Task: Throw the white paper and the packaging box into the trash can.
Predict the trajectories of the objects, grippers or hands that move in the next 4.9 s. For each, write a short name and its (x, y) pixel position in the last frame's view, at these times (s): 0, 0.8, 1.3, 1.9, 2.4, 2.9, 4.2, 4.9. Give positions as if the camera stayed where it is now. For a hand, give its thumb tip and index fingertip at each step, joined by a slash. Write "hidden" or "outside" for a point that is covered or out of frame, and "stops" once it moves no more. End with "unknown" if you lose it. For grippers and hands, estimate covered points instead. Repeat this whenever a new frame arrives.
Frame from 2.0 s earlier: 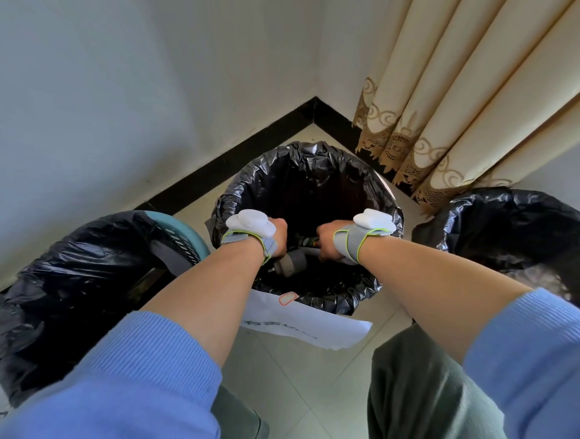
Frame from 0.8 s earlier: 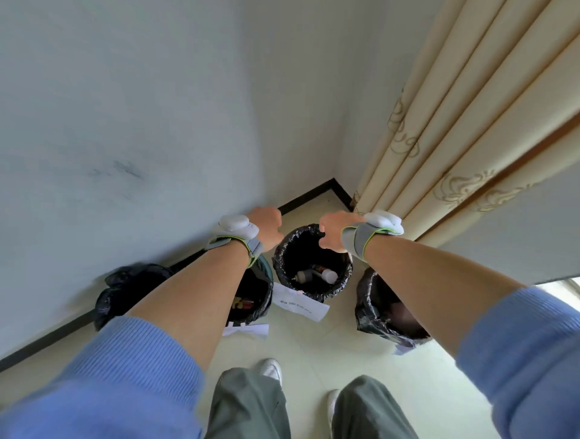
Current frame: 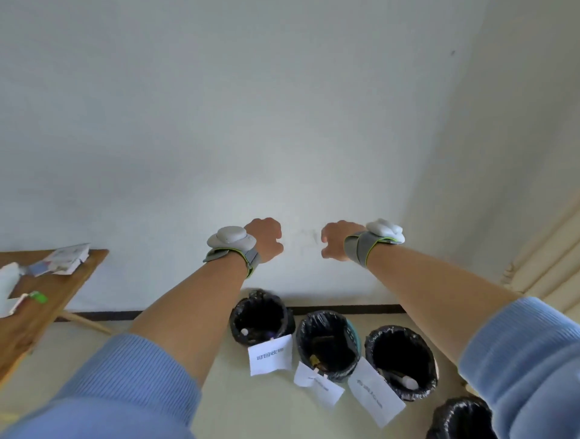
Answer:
white unfolded paper: (9, 288) (9, 288) (9, 288) (9, 288) outside outside (19, 241) (169, 241)
flattened printed packaging box: (67, 257) (67, 257) (67, 257) (67, 257) (62, 258) (49, 259) (64, 222) (199, 228)
left hand: (278, 242)/(279, 234) outside outside outside outside outside outside/(3, 240) (160, 229)/(165, 230)
right hand: (325, 250)/(328, 243) (3, 266)/(18, 255) outside (33, 249)/(48, 246) (57, 261)/(89, 255) (55, 261)/(71, 263) (83, 219)/(79, 220) (213, 229)/(216, 234)

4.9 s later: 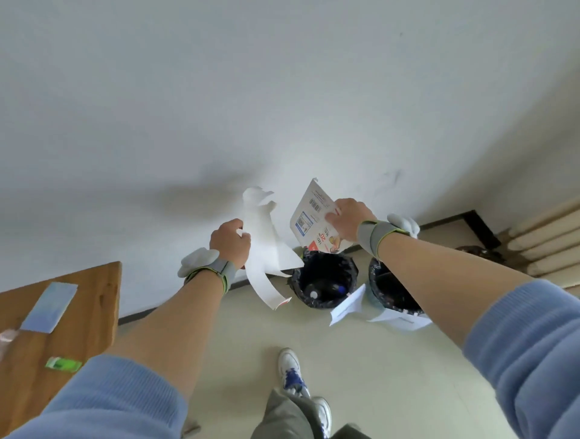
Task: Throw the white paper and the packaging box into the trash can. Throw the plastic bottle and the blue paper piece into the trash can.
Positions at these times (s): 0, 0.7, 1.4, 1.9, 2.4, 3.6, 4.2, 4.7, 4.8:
white unfolded paper: (264, 246) (317, 262) (315, 271) (314, 268) (311, 275) stops
flattened printed packaging box: (314, 220) (346, 264) (330, 277) (328, 281) stops
left hand: (244, 233)/(246, 230) (305, 253)/(307, 257) (308, 264)/(307, 266) (308, 260)/(307, 255) (304, 268)/(300, 265) (290, 206)/(285, 206) (125, 280)/(117, 277) outside outside
right hand: (330, 214)/(332, 219) (354, 264)/(355, 267) (329, 275)/(334, 277) (327, 279)/(334, 276) (324, 284)/(331, 281) (338, 223)/(339, 220) (220, 254)/(224, 241) outside/(0, 327) outside

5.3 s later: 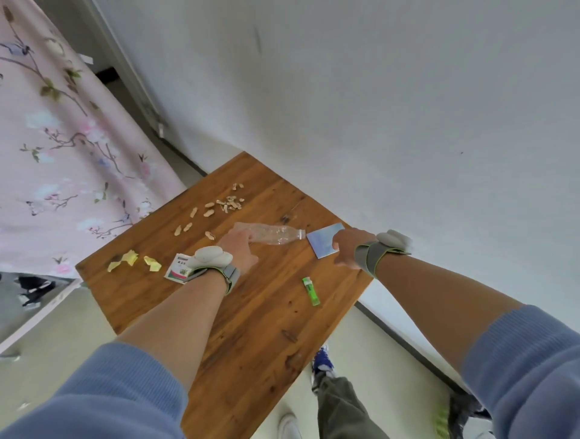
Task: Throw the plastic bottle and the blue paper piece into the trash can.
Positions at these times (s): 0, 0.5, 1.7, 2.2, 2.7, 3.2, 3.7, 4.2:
clear plastic bottle: (269, 234) (280, 231) (280, 229) (365, 305) outside hidden outside outside
blue paper piece: (324, 240) (318, 246) (328, 230) (431, 341) outside hidden hidden outside
left hand: (256, 256)/(251, 236) (261, 236)/(262, 217) (272, 248)/(258, 227) (349, 327)/(332, 292) outside unknown
right hand: (335, 259)/(338, 247) (331, 242)/(320, 230) (341, 231)/(344, 240) (455, 353)/(451, 349) outside unknown

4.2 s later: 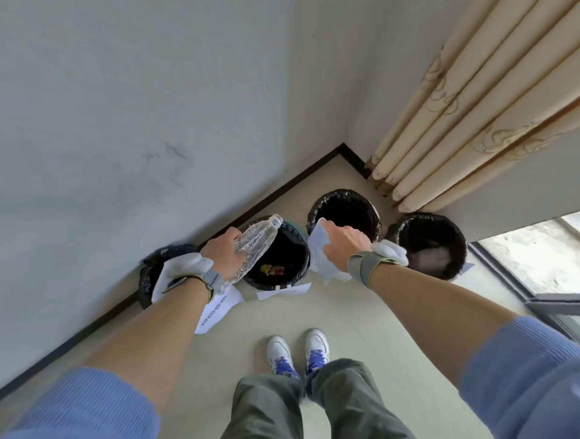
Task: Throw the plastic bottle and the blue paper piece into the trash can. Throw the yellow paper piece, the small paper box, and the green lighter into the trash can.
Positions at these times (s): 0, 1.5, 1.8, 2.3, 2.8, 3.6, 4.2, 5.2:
clear plastic bottle: (256, 242) (182, 305) (182, 305) (182, 305) (182, 305) hidden hidden hidden
blue paper piece: (320, 246) (202, 285) (201, 279) stops
left hand: (240, 251)/(238, 239) (164, 297)/(164, 298) (141, 298)/(147, 301) outside unknown
right hand: (331, 242)/(324, 222) (195, 276)/(200, 278) (184, 277)/(186, 276) (66, 289)/(69, 294) outside unknown

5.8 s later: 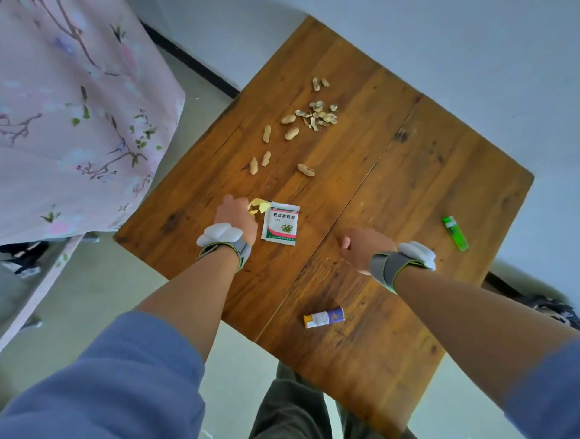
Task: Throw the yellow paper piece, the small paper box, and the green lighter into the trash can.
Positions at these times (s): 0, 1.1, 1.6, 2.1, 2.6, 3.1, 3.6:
yellow paper scraps: (258, 206) (329, 215) (275, 243) hidden hidden hidden hidden
green lighter: (456, 233) (428, 240) (328, 299) (353, 335) outside outside outside
left hand: (247, 213)/(243, 204) (311, 225)/(313, 241) (272, 244)/(268, 259) (277, 287)/(274, 320) outside/(566, 435) outside outside
right hand: (347, 240)/(351, 249) (436, 249)/(438, 237) (324, 317)/(327, 289) (359, 344)/(364, 335) outside outside outside

